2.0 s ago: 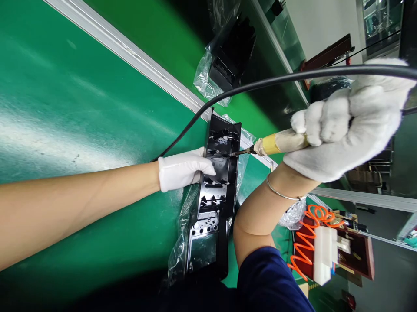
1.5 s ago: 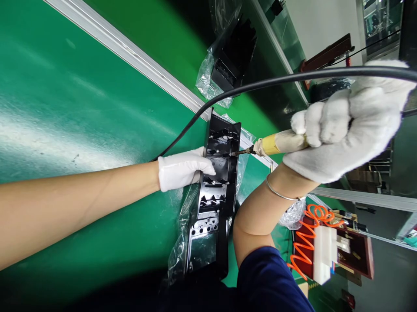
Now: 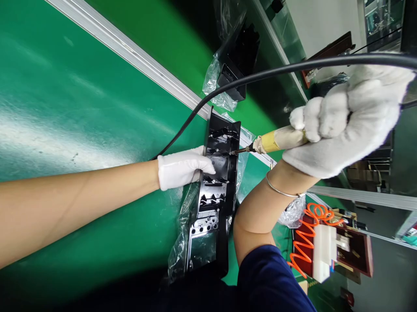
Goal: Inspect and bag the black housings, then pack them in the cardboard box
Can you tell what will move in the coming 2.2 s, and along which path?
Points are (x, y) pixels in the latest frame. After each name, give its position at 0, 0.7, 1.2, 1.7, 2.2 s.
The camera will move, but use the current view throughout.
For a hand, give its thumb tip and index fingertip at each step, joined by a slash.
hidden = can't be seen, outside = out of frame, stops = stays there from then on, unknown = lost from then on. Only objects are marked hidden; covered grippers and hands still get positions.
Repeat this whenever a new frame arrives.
right hand: (382, 68)/(347, 83) (394, 59)/(342, 115) (393, 36)/(333, 84) (367, 77)/(361, 74) (352, 94)/(388, 66)

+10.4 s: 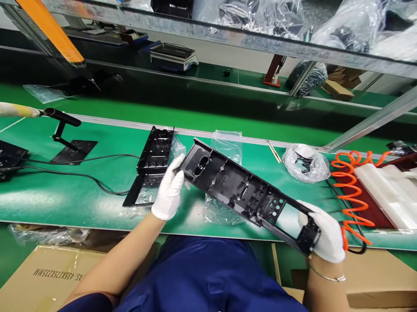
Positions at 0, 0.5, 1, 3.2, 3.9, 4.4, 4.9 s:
long black plastic housing: (248, 195) (252, 196) (252, 194) (218, 176) (209, 174) (203, 173) (202, 175)
left hand: (181, 170)/(183, 156) (186, 174)/(185, 163) (190, 173)/(187, 165) (192, 152)/(210, 155) unknown
right hand: (306, 211)/(298, 204) (315, 207)/(303, 202) (313, 205)/(300, 203) (275, 229)/(265, 222) unknown

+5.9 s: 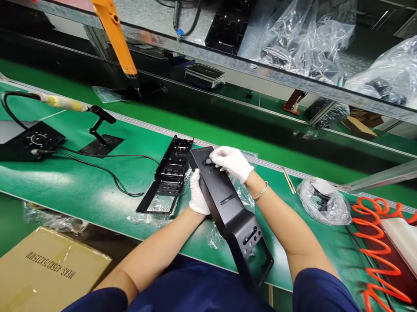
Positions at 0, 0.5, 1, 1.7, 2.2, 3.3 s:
long black plastic housing: (227, 211) (217, 198) (228, 213) (235, 216) (227, 198) outside
small black plastic insert: (208, 161) (207, 163) (218, 167) (219, 165) (221, 163) outside
left hand: (198, 167)/(214, 162) (198, 167)/(218, 163) (201, 174)/(226, 167) (201, 183)/(215, 183) (196, 184)/(225, 153) (248, 222)/(247, 207)
right hand: (209, 158)/(213, 158) (292, 173)/(287, 171) (284, 204)/(275, 195) (207, 187)/(217, 167) (268, 178)/(263, 168) outside

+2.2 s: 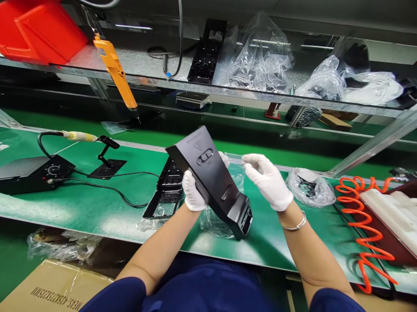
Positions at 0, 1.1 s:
long black plastic housing: (214, 182) outside
small black plastic insert: (205, 157) outside
left hand: (187, 169)/(210, 151) (243, 213)/(242, 203)
right hand: (243, 164)/(241, 160) outside

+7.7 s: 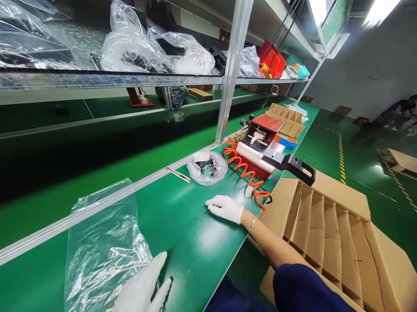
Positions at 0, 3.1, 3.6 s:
long black plastic housing: (283, 159) (131, 182) (51, 208)
left hand: (162, 278)/(166, 254) outside/(104, 288) outside
right hand: (208, 208)/(204, 206) (136, 254)/(136, 203) (99, 301)/(104, 257)

